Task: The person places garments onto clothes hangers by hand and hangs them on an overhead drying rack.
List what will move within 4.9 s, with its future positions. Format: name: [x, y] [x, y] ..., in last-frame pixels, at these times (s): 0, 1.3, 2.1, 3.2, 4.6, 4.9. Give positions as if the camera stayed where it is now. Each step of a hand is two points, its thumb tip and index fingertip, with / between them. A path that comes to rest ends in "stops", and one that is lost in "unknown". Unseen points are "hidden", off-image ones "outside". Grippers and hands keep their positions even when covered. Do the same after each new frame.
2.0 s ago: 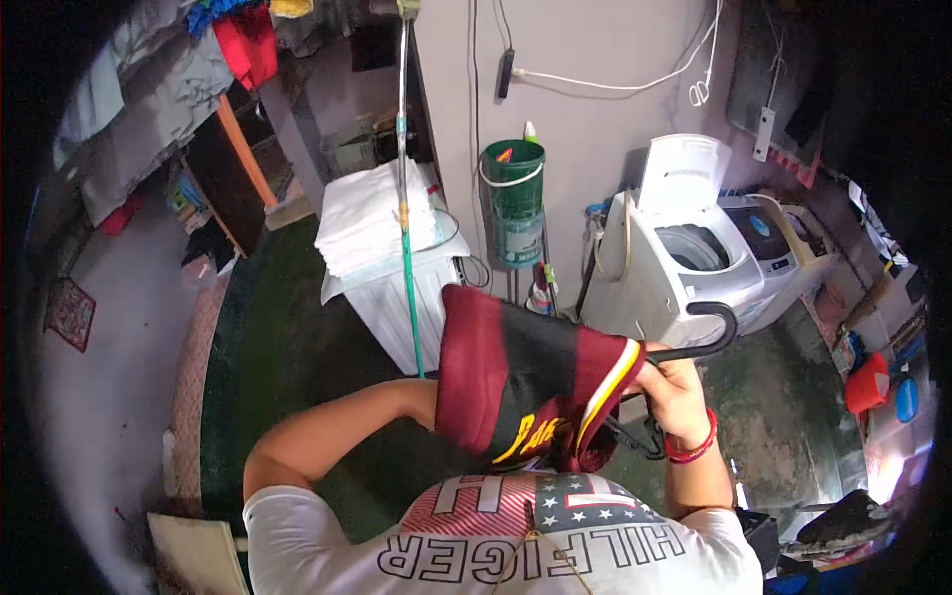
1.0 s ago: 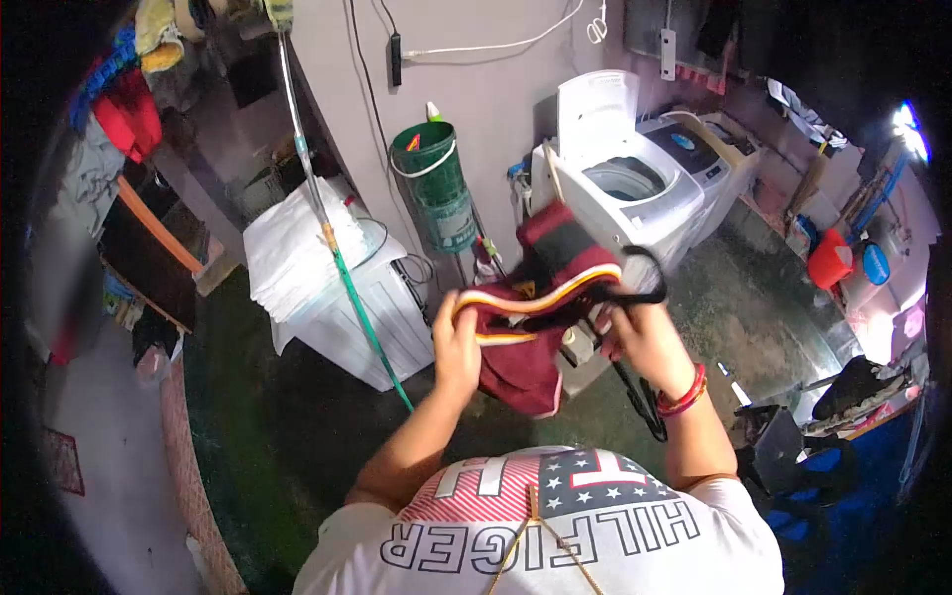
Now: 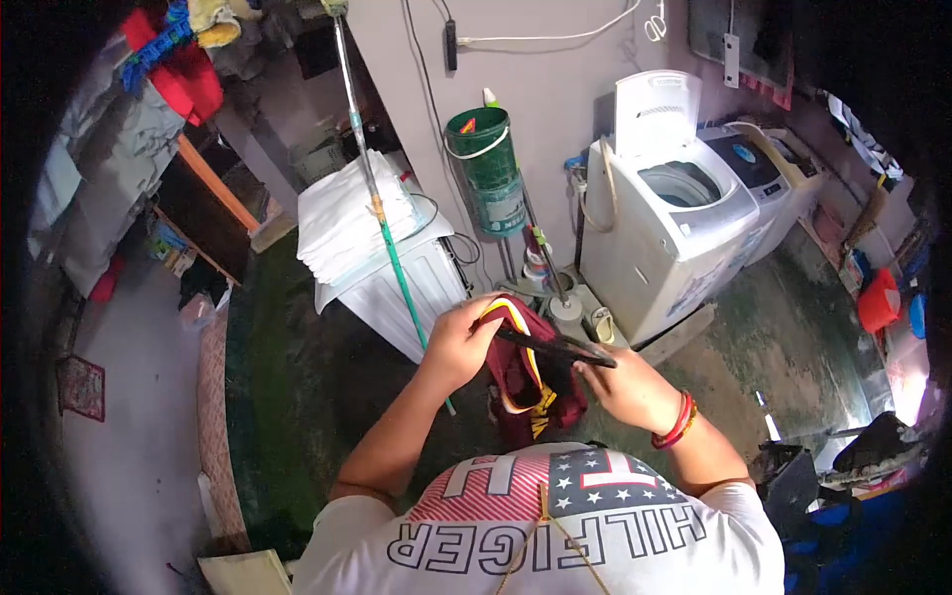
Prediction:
maroon sports jersey: [528, 379] [483, 319] [568, 316] [823, 258] hidden hidden
black plastic hanger: [553, 348] [554, 209] [575, 234] [845, 113] hidden hidden
left hand: [496, 320]/[502, 302] [440, 237]/[440, 229] [475, 238]/[477, 227] [740, 121]/[732, 116] [684, 72]/[683, 62] [721, 114]/[714, 100]
right hand: [584, 368]/[578, 356] [574, 336]/[563, 319] [683, 293]/[691, 271] unknown

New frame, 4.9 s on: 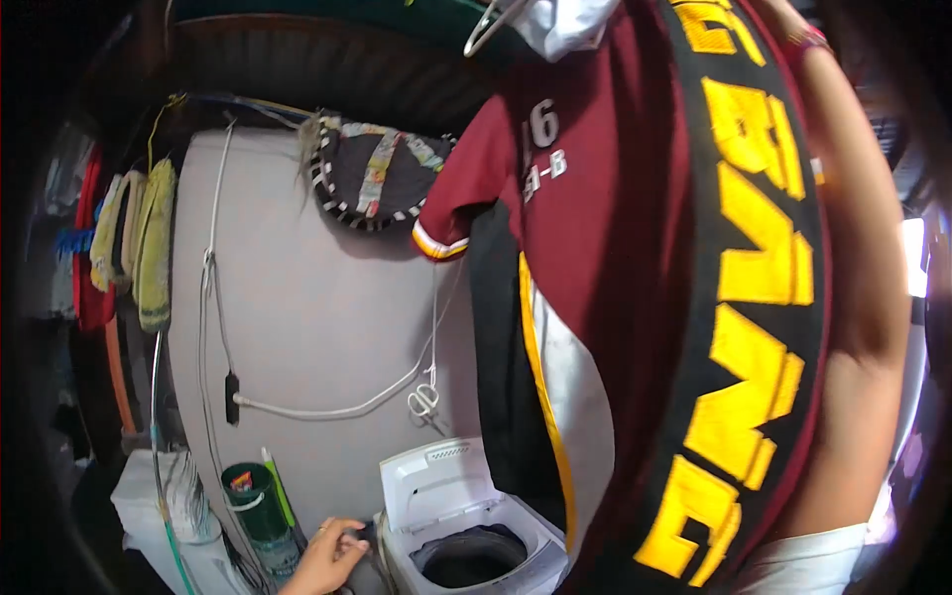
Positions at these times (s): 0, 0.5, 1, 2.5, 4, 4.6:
maroon sports jersey: [654, 268] [696, 407] stops
left hand: [362, 551]/[359, 534] outside outside unknown
right hand: outside [724, 499]/[682, 502] unknown

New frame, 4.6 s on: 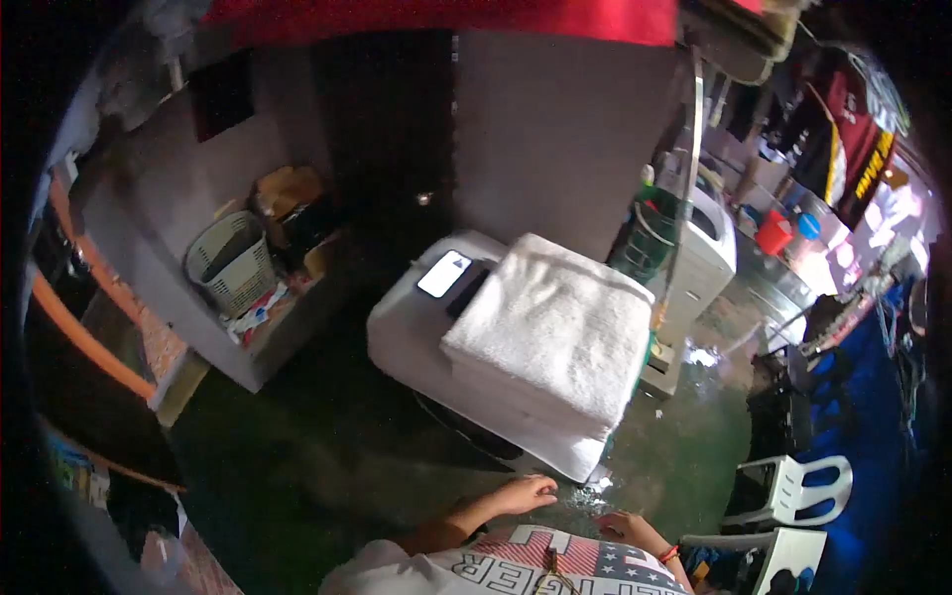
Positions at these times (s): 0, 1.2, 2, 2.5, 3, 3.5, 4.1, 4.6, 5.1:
black polo shirt: [782, 589] [782, 589] [783, 584] [792, 587] [826, 577] [851, 531] [868, 537] hidden hidden
teal garment: [804, 580] [804, 580] [804, 580] [821, 578] outside [853, 564] stops
left hand: [554, 501]/[552, 489] outside [793, 574]/[791, 571] [812, 584]/[817, 576] [851, 562]/[848, 570] unknown
right hand: [602, 536]/[595, 526] outside [804, 585]/[804, 585] [791, 588]/[791, 587] outside unknown

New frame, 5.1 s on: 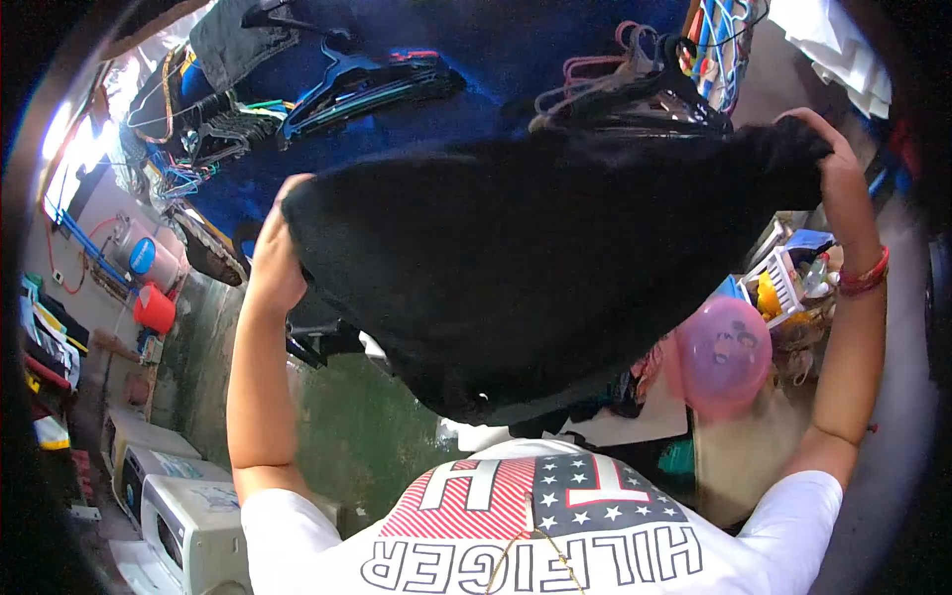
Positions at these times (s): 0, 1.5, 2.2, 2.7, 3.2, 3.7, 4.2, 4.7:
black polo shirt: [521, 268] [501, 387] [542, 356] [546, 357] [548, 348] [549, 357] [536, 361] [540, 364]
black plastic hanger: hidden hidden hidden hidden [648, 90] [661, 194] [632, 363] [597, 325]
left hand: [301, 207]/[316, 186] [520, 392]/[530, 364] [383, 362]/[385, 363] [517, 401]/[513, 387] [496, 357]/[487, 356] [474, 372]/[474, 358] [473, 332]/[481, 328] [448, 385]/[465, 345]
right hand: [808, 145]/[780, 119] [496, 436]/[480, 414] [721, 297]/[721, 288] [678, 178]/[674, 180] [641, 84]/[638, 99] [676, 172]/[662, 167] [665, 344]/[663, 343] [621, 330]/[620, 326]

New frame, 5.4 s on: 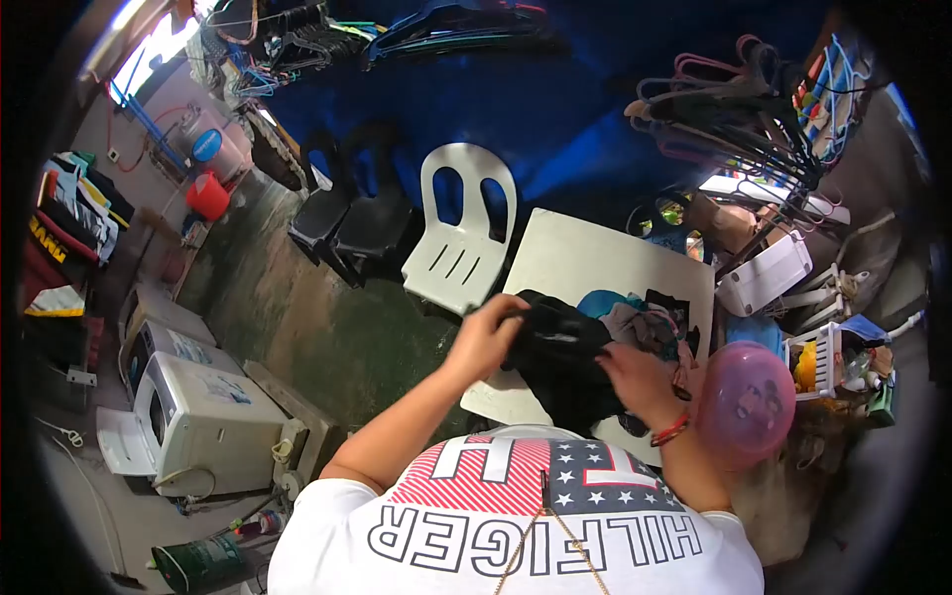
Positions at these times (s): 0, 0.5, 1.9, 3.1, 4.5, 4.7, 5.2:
black polo shirt: [562, 364] [578, 351] [483, 400] [191, 557] [100, 429] [86, 408] [71, 360]
black plastic hanger: [580, 342] [624, 275] [404, 194] [145, 479] [85, 405] [72, 402] hidden
left hand: [516, 321]/[521, 307] [514, 281]/[507, 278] [287, 331]/[278, 316] [175, 570]/[168, 565] [107, 476]/[105, 475] [95, 459]/[95, 456] [53, 409]/[59, 413]
right hand: [601, 361]/[611, 358] [641, 332]/[656, 315] [751, 209]/[738, 191] [220, 592]/[211, 574] [96, 357]/[84, 345] [105, 303]/[108, 307] [63, 272]/[62, 276]

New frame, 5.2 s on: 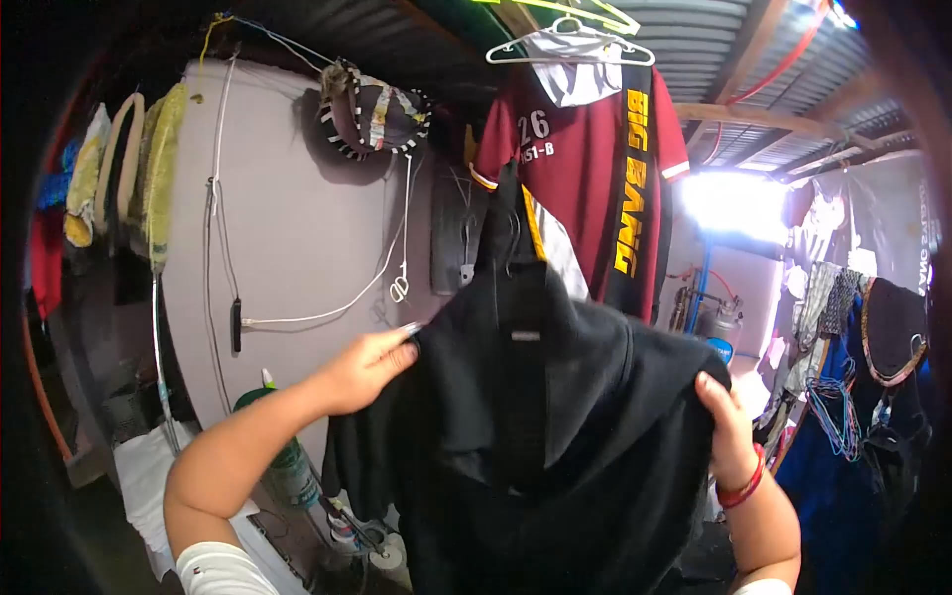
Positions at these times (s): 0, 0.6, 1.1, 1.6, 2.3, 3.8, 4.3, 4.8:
black polo shirt: [535, 446] [542, 278] [512, 183] [542, 189] [548, 195] [566, 207] stops
black plastic hanger: [513, 283] [526, 118] [553, 30] [578, 20] [570, 19] hidden hidden hidden
lime green hanger: [580, 12] [580, 12] [580, 12] [580, 12] [580, 12] [499, 199] [579, 451] outside
left hand: [413, 347]/[411, 354] [422, 210]/[413, 189] [474, 274]/[472, 251] [472, 313]/[465, 293] [457, 323]/[445, 310] [452, 352]/[437, 319] [491, 399]/[498, 396] [557, 575]/[568, 568]
right hand: [703, 380]/[679, 361] [647, 151]/[637, 147] [629, 58]/[632, 55] [654, 59]/[653, 48] [651, 41]/[673, 37] [555, 242]/[562, 234] [577, 516]/[582, 522] outside

